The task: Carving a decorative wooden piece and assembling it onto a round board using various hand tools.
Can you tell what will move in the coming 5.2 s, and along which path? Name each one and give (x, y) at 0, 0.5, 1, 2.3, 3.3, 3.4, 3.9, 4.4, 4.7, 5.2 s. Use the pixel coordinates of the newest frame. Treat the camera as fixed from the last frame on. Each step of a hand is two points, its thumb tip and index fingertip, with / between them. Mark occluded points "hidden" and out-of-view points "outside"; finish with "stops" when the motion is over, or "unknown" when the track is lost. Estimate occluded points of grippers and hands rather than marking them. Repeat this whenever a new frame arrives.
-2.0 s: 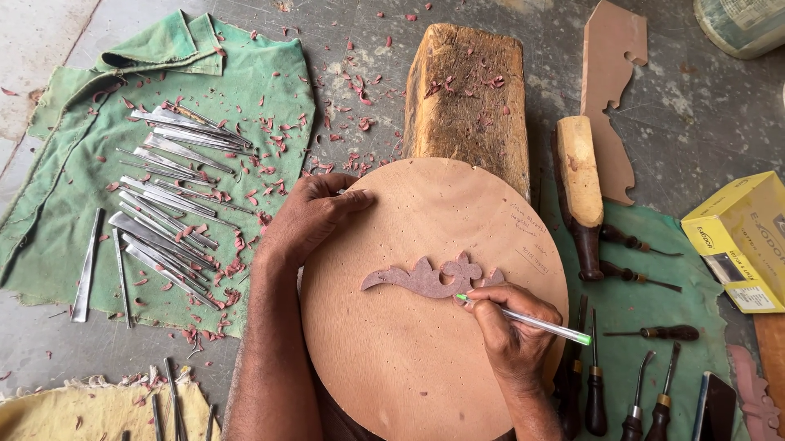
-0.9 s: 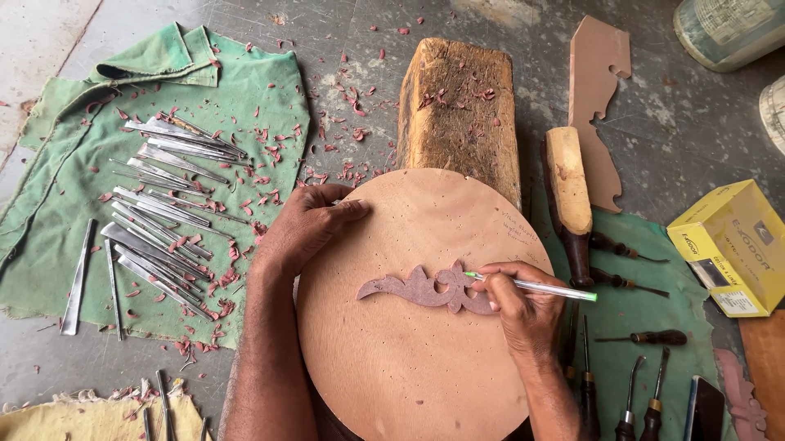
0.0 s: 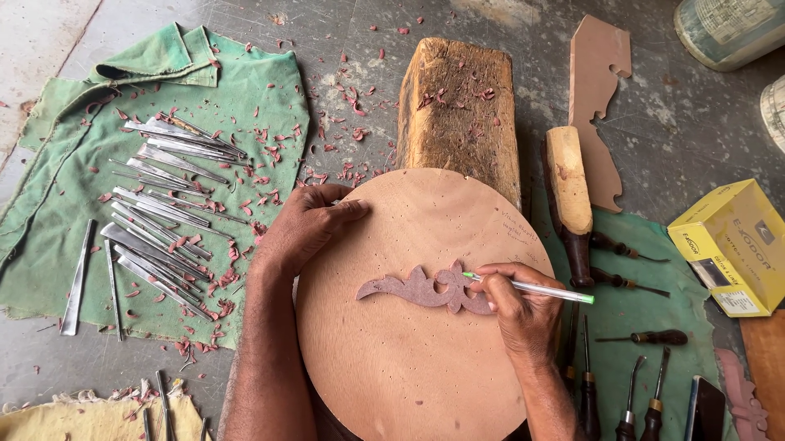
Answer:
clear pen with green ends: (529, 287) (525, 287) (522, 286) (536, 282) (538, 283) (539, 284) (540, 284) (554, 289) (644, 360) outside
round wooden board with floral ornament: (426, 306) (426, 306) (426, 306) (426, 306) (426, 306) (426, 306) (426, 306) (426, 306) (426, 306) (442, 305)
left hand: (364, 207)/(367, 202) (365, 207)/(367, 203) (364, 208)/(366, 203) (364, 207)/(367, 200) (365, 207)/(367, 200) (366, 207)/(368, 201) (366, 207)/(369, 199) (368, 205)/(369, 199) (373, 204)/(373, 199) (350, 204)/(346, 192)
right hand: (492, 279)/(480, 271) (490, 281)/(477, 273) (490, 284)/(476, 278) (487, 287)/(475, 281) (490, 292)/(477, 288) (490, 294)/(476, 289) (491, 295)/(477, 291) (501, 295)/(488, 296) (539, 322)/(528, 311) (590, 404)/(576, 394)

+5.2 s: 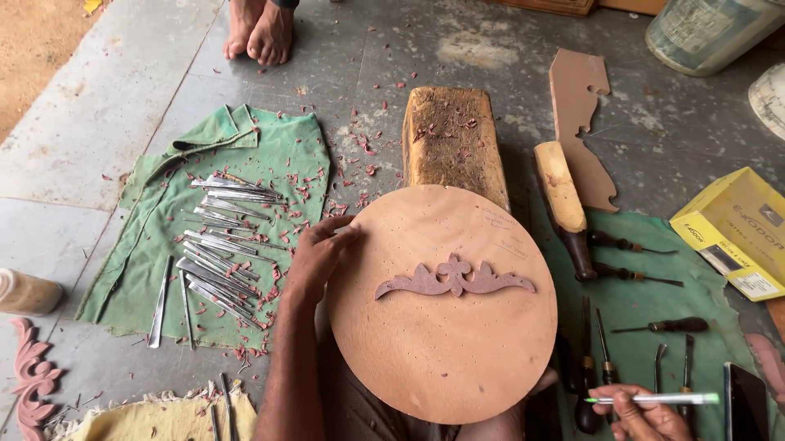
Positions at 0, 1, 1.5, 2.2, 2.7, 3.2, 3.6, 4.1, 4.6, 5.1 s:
clear pen with green ends: (653, 399) (645, 388) (642, 381) stops
two-tone wooden mallet: (562, 202) (562, 202) (562, 202) (562, 202) (562, 202) (562, 202) (565, 203) (585, 194) (641, 168) (542, 148)
thin dark metal chisel: hidden hidden hidden outside outside (261, 387) (369, 227) (435, 192) (440, 199) (443, 198)
left hand: (354, 227)/(353, 221) (293, 320)/(284, 312) (350, 238)/(344, 229) (334, 316)/(327, 301) outside/(192, 438) unknown
right hand: (616, 397)/(603, 390) (615, 391)/(635, 397) (596, 396)/(605, 388) unknown

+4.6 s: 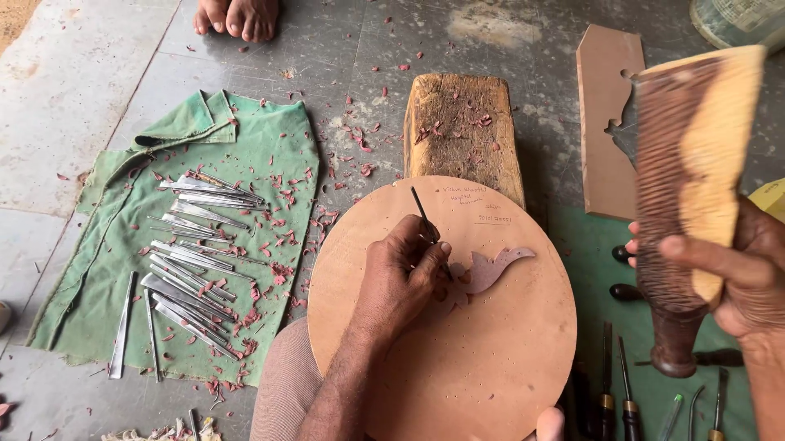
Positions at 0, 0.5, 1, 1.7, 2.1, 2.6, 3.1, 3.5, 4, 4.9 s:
two-tone wooden mallet: (691, 190) (563, 158) (515, 163) (518, 161) (533, 117) (528, 148) (528, 178) (556, 142) (547, 184) (573, 183)
thin dark metal chisel: (429, 230) (432, 231) (436, 232) (438, 235) (439, 236) (440, 238) (442, 242) (448, 242) (452, 247) (462, 246)
left hand: (444, 246)/(435, 250) (449, 245)/(438, 250) (451, 249)/(442, 248) (452, 251)/(442, 251) (452, 250)/(446, 252) (453, 251)/(447, 260) (455, 255)/(451, 256) (458, 256)/(454, 258) (461, 261)/(457, 256) (464, 265)/(465, 256)
right hand: (676, 242)/(656, 203) (572, 246)/(607, 156) (556, 237)/(563, 136) (565, 223)/(560, 121) (558, 212)/(567, 116) (568, 216)/(569, 125) (570, 225)/(581, 130) (579, 224)/(592, 134) (579, 230)/(598, 141) (595, 242)/(628, 157)

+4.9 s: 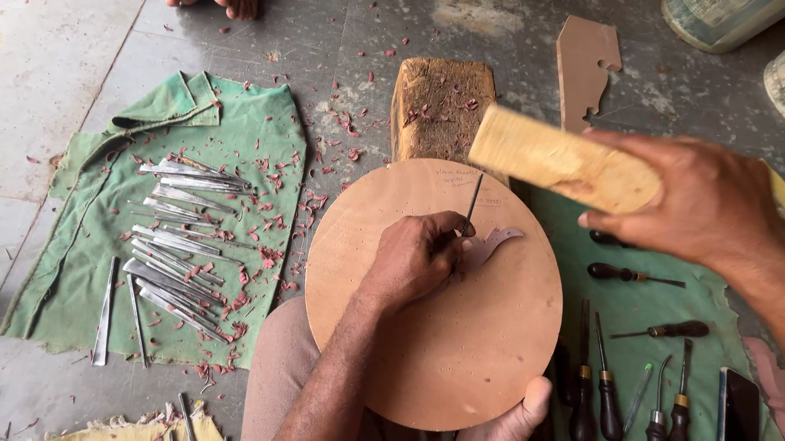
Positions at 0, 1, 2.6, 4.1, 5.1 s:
two-tone wooden mallet: (568, 162) (686, 424) hidden (564, 177) (586, 134)
thin dark metal chisel: (467, 220) (373, 384) (470, 219) (460, 220) (453, 220)
left hand: (465, 244)/(465, 236) (395, 386)/(313, 360) (464, 244)/(463, 231) (456, 242)/(448, 234) (450, 244)/(441, 235)
right hand: (586, 221)/(616, 141) (557, 385)/(590, 353) unknown

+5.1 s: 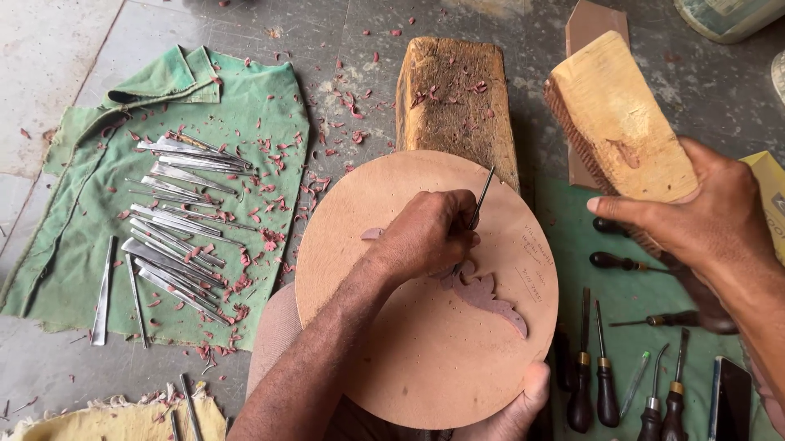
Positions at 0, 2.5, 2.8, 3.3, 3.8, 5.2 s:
round wooden board with floral ornament: (427, 290) (426, 225) (431, 271) (441, 287) stops
two-tone wooden mallet: (623, 129) (643, 410) (668, 435) (688, 439) (665, 420) (530, 149)
thin dark metal chisel: (475, 216) (315, 211) (352, 167) (376, 168) (428, 239) (444, 235)
left hand: (471, 241)/(462, 231) (325, 250)/(301, 192) (320, 189)/(362, 153) (386, 174)/(386, 177) (438, 249)/(428, 230) (451, 254)/(446, 233)
right hand: (597, 221)/(638, 173) (531, 410)/(535, 408) (533, 365)/(516, 357) (572, 375)/(532, 324) (556, 370)/(516, 323) (572, 225)/(589, 124)

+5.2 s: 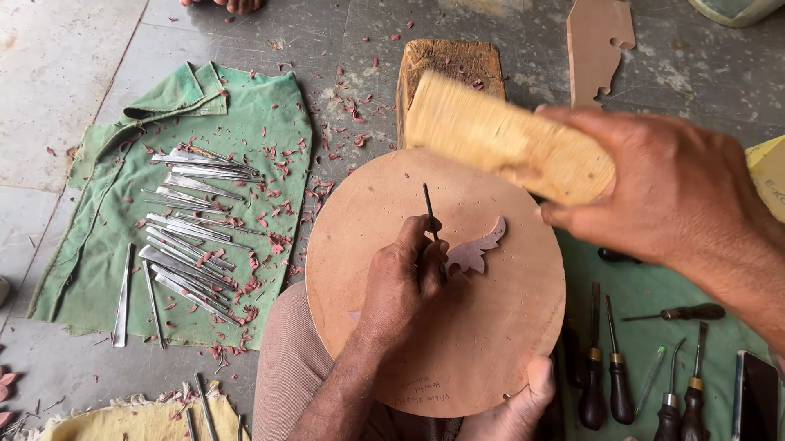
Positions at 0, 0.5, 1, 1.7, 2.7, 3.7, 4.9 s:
two-tone wooden mallet: (513, 140) (526, 120) (526, 157) (563, 99) (548, 185) (605, 225) (441, 135)
thin dark metal chisel: (434, 230) (439, 229) (440, 228) (448, 229) (460, 236) (423, 235) (418, 236)
left hand: (441, 248)/(436, 228) (443, 248)/(441, 231) (447, 247)/(443, 231) (451, 248)/(449, 232) (459, 256)/(460, 239) (438, 254)/(431, 237) (433, 248)/(422, 251)
right hand: (561, 213)/(570, 110) (561, 207)/(567, 113) (567, 231)/(569, 133) (569, 198)/(600, 97) (583, 241)/(616, 181) (604, 300)/(638, 217) (503, 194)/(486, 94)

